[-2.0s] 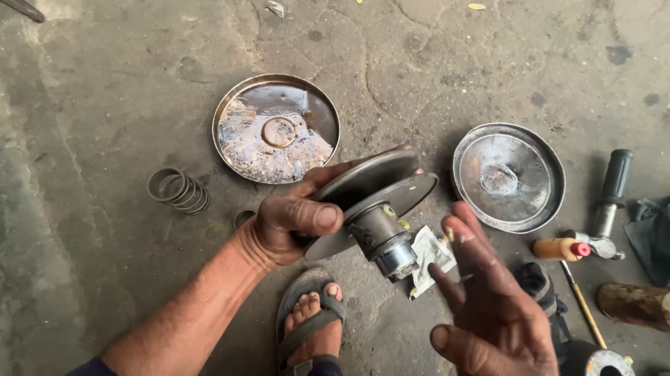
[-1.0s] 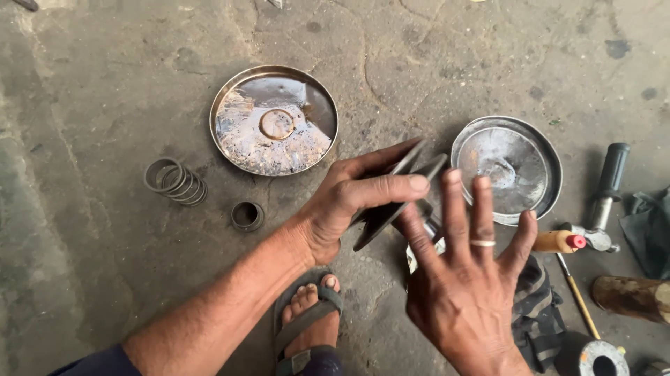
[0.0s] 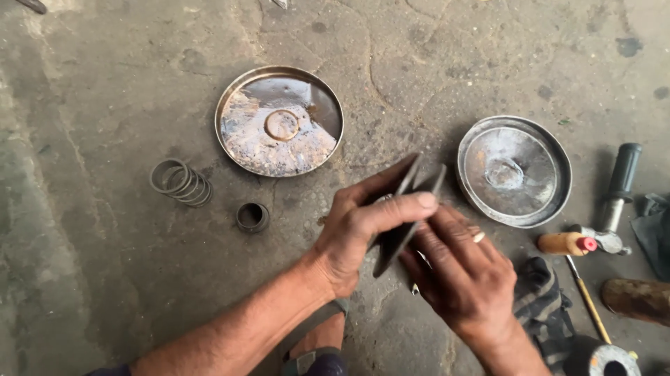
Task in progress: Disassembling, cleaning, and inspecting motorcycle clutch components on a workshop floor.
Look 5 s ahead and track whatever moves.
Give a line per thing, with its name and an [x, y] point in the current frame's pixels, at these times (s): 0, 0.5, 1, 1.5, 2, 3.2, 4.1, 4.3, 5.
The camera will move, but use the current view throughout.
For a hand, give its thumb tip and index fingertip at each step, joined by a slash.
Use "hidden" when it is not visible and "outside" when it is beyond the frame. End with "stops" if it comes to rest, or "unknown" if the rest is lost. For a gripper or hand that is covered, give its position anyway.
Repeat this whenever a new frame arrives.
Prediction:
metal clutch pulley assembly: [408, 209] [410, 207] [427, 190] [424, 213] [406, 201] [351, 213] [355, 223] stops
flanged metal sleeve: [252, 217] [252, 217] [252, 217] [252, 217] [252, 217] [252, 217] [367, 199] [379, 198] [405, 176]
left hand: [419, 206]/[424, 169] [429, 222]/[427, 153] [431, 241]/[447, 173] [422, 260]/[431, 189] [410, 214]/[413, 203] [329, 206]/[318, 204] [358, 179]/[375, 183] [382, 178]/[393, 181] [400, 156]/[412, 166]
right hand: [401, 247]/[418, 214] [411, 242]/[434, 202] [441, 221]/[450, 188] [449, 219]/[435, 219] [407, 237]/[413, 210] [483, 234]/[432, 227] [386, 290]/[376, 212] [406, 265]/[383, 201] [445, 268]/[500, 176]

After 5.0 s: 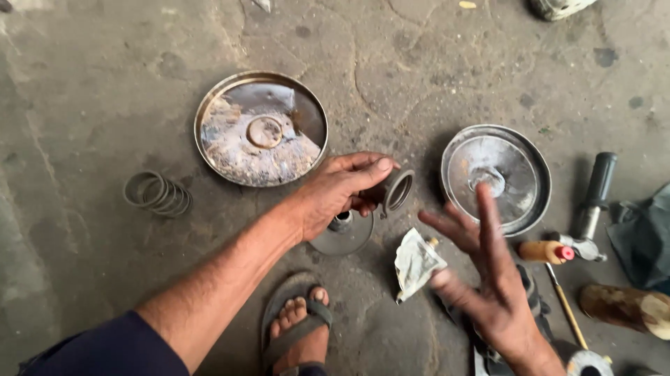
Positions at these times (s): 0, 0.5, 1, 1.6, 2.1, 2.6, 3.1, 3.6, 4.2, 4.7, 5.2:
flanged metal sleeve: [392, 189] [403, 197] [394, 211] [404, 208] [404, 200] [377, 168] [381, 215] [384, 254] [389, 252] [377, 237] [393, 238]
white grease pouch: [417, 263] [417, 263] [417, 263] [417, 263] [417, 263] [417, 263] [413, 269] [418, 309] [418, 323] [468, 312] [468, 312]
left hand: [387, 165]/[399, 174] [396, 175]/[409, 174] [387, 187]/[399, 188] [407, 197]/[415, 185] [392, 182]/[405, 170] [382, 164]/[387, 144] [406, 234]/[392, 233] [417, 278]/[400, 271] [418, 279]/[411, 268] [369, 208]/[386, 215] [392, 213]/[398, 211]
right hand: [433, 277]/[484, 184] [441, 235]/[508, 191] [464, 243]/[512, 178] [461, 239]/[423, 215] [411, 265]/[438, 195] [431, 289]/[445, 215] [429, 264]/[444, 266] [419, 278]/[439, 229] [418, 281]/[437, 241] [451, 292]/[492, 254] [405, 287]/[394, 227]

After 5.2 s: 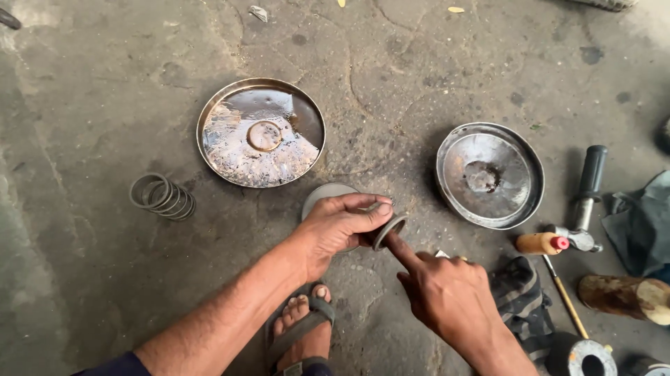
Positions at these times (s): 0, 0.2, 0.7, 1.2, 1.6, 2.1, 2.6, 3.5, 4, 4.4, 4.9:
metal clutch pulley assembly: [329, 196] [329, 196] [329, 196] [329, 196] [329, 196] [329, 196] [329, 196] [329, 196] [327, 225] [336, 226] [345, 225]
flanged metal sleeve: [385, 230] [387, 226] [386, 236] [404, 218] [399, 209] [385, 210] [389, 221] [381, 201] [352, 203] stops
left hand: [385, 209]/[391, 208] [383, 205]/[390, 204] [384, 227]/[388, 211] [396, 221]/[403, 195] [392, 198]/[395, 186] [380, 222]/[383, 189] [378, 222]/[386, 198] [375, 222]/[395, 172] [305, 243]/[306, 204] [305, 231]/[315, 205] [377, 218]/[382, 197]
right hand: [401, 280]/[389, 223] [412, 285]/[400, 225] [396, 304]/[368, 243] [394, 300]/[376, 247] [437, 258]/[406, 218] [393, 331]/[379, 227] [412, 272]/[395, 237] [404, 251]/[415, 205] [349, 239]/[356, 216] [365, 232]/[373, 220] [487, 330]/[501, 292]

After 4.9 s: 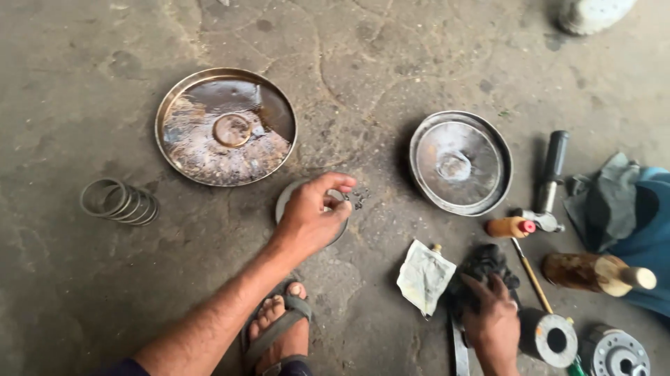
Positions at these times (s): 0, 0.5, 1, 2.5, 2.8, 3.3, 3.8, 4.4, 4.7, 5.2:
flanged metal sleeve: [324, 190] [324, 190] [324, 190] [443, 125] [457, 120] [454, 118] [447, 133] [454, 128] [451, 136] [420, 132]
dark striped rag: [485, 282] [447, 313] [394, 298] stops
small oil bottle with red cap: [510, 227] [510, 227] [510, 227] [543, 122] [532, 119] [523, 121] [525, 146] [526, 132] [597, 209] [544, 270]
left hand: [346, 204]/[351, 183] [418, 249]/[420, 265] [300, 198]/[314, 167] [421, 135]/[448, 90] [442, 133]/[469, 85] [438, 135]/[467, 82] [423, 151]/[451, 100] [431, 146]/[458, 89] [425, 159]/[457, 97] [398, 155]/[424, 99]
right hand: [456, 307]/[469, 270] [411, 316]/[413, 275] [492, 265]/[529, 257] [539, 144]/[537, 99] [524, 152]/[517, 105] [516, 148]/[516, 103] [524, 175]/[520, 130] [513, 159]/[526, 109] [583, 222]/[600, 191] [527, 294]/[564, 273]

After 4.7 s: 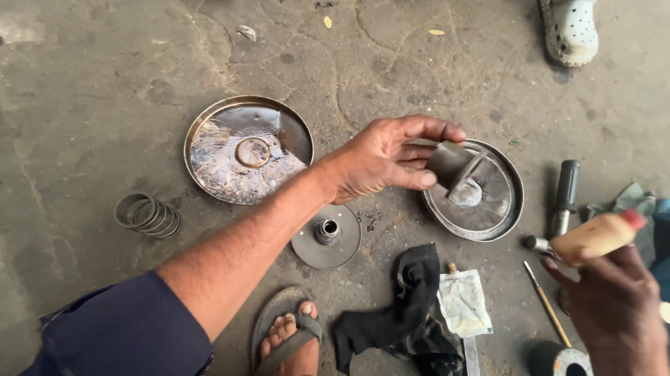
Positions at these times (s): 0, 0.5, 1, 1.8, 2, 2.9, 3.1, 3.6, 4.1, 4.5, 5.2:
metal clutch pulley assembly: [327, 236] [327, 236] [327, 236] [327, 236] [327, 236] [327, 236] [327, 236] [312, 242] [315, 237] [311, 232] [336, 242]
flanged metal sleeve: [455, 168] [433, 165] [424, 189] [417, 206] [410, 218] [358, 211] [329, 236] [311, 235] [317, 231] [318, 230] [340, 237]
dark striped rag: [404, 315] [404, 315] [412, 334] [389, 333] [389, 333] [389, 333] [389, 333] [389, 333] [389, 333] [389, 333] [394, 273]
small oil bottle with red cap: [595, 238] [551, 301] stops
left hand: [433, 189]/[460, 135] [408, 185]/[430, 136] [395, 203]/[416, 158] [399, 220]/[422, 174] [392, 223]/[414, 188] [363, 225]/[364, 180] [301, 205]/[301, 191] [295, 253]/[288, 248] [297, 236]/[283, 212] [293, 238]/[288, 216] [380, 258]/[389, 268]
right hand: [583, 250]/[598, 222] [537, 324]/[572, 303] [422, 337]/[445, 289] [410, 305]/[401, 217] [409, 309]/[414, 217] [340, 257]/[366, 185] [334, 256]/[346, 201] [323, 252]/[316, 209] [318, 243]/[323, 206] [320, 242]/[320, 208] [416, 307]/[398, 289]

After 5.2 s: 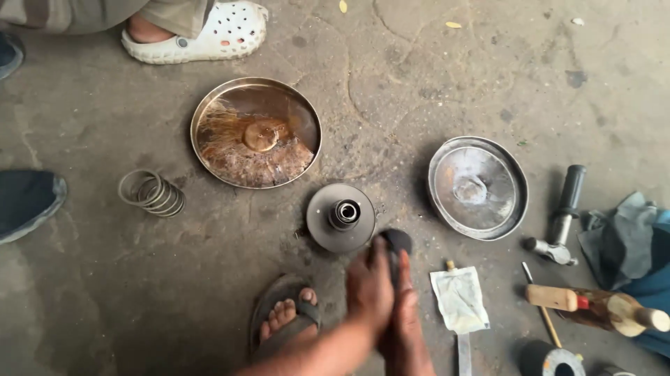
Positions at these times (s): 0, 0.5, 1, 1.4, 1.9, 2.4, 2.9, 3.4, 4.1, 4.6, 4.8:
metal clutch pulley assembly: [341, 217] [341, 217] [341, 217] [341, 217] [326, 220] [364, 209] [394, 254] [435, 229] [509, 260] [542, 235] [441, 213]
flanged metal sleeve: [345, 213] [345, 213] [345, 213] [345, 213] [333, 215] [394, 220] hidden hidden hidden hidden [481, 221]
dark striped rag: [394, 256] [403, 293] [444, 316] [418, 324] [425, 326] stops
left hand: [381, 241]/[388, 252] [393, 244]/[404, 264] [423, 287]/[430, 292] [401, 302]/[401, 300] [305, 236]/[298, 232] [366, 231]/[336, 188] [403, 313]/[383, 200] [455, 265]/[407, 177] [504, 233]/[462, 183] [543, 258]/[455, 158] [423, 206]/[376, 152]
right hand: [415, 290]/[397, 273] [402, 338]/[399, 314] [415, 337]/[432, 310] [414, 341]/[418, 315] [329, 232]/[341, 199] [392, 242]/[393, 214] [389, 313]/[374, 279] [415, 278]/[434, 252] [477, 257]/[490, 235] [468, 269]/[483, 245] [436, 291]/[446, 231]

